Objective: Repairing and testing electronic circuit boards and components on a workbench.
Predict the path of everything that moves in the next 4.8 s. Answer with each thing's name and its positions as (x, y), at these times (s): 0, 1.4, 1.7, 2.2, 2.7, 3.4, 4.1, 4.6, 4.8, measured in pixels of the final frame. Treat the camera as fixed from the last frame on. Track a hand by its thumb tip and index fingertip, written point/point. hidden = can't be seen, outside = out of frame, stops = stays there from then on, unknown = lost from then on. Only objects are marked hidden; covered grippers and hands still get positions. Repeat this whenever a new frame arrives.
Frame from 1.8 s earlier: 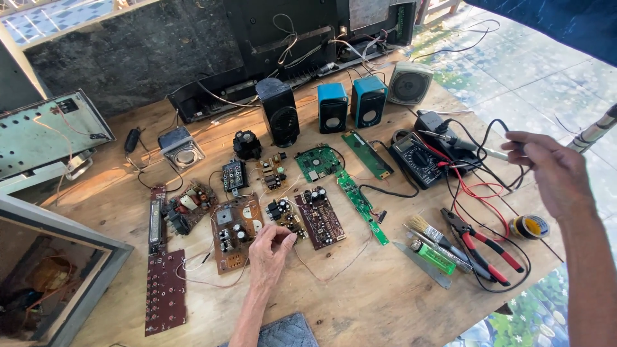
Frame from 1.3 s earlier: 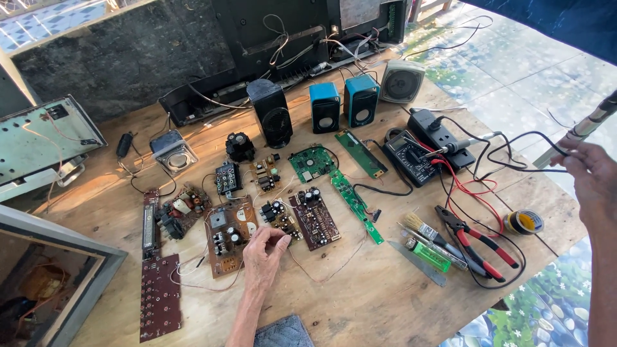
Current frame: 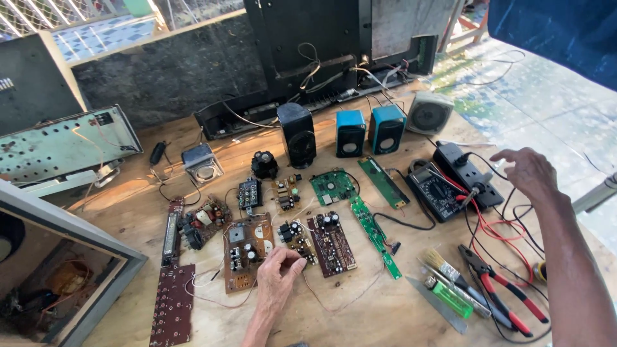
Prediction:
soldering iron with light blue handle: (484, 181) (509, 189) (509, 184) (495, 186) (483, 187) (479, 185) (487, 182) (491, 184) (491, 185)
right hand: (513, 172)/(493, 160) (532, 204)/(537, 193) (524, 197)/(530, 187) (510, 201)/(512, 192) (493, 204)/(496, 192) (487, 203)/(496, 187) (503, 197)/(503, 183) (505, 197)/(515, 184) (487, 198)/(494, 190)

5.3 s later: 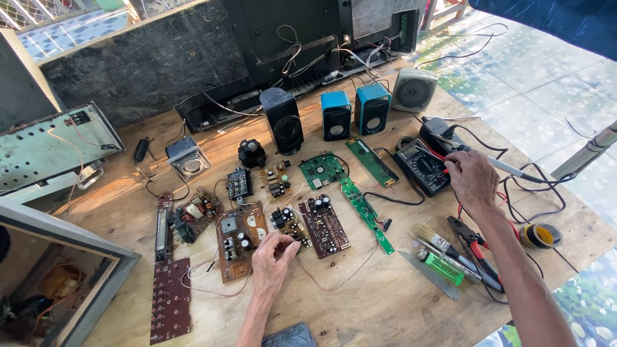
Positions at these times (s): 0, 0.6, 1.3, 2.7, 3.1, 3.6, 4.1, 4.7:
left hand: (298, 242)/(293, 247) (299, 242)/(293, 243) (297, 243)/(290, 243) (293, 242)/(288, 243) (293, 242)/(288, 243) (288, 239)/(287, 241) (287, 239)/(286, 237) (285, 239)/(284, 236)
right hand: (446, 163)/(447, 159) (360, 196)/(356, 192) (317, 215)/(310, 213) (311, 232)/(308, 225) (310, 232)/(306, 224) (307, 232)/(303, 226) (302, 236)/(298, 233) (301, 237)/(299, 233)

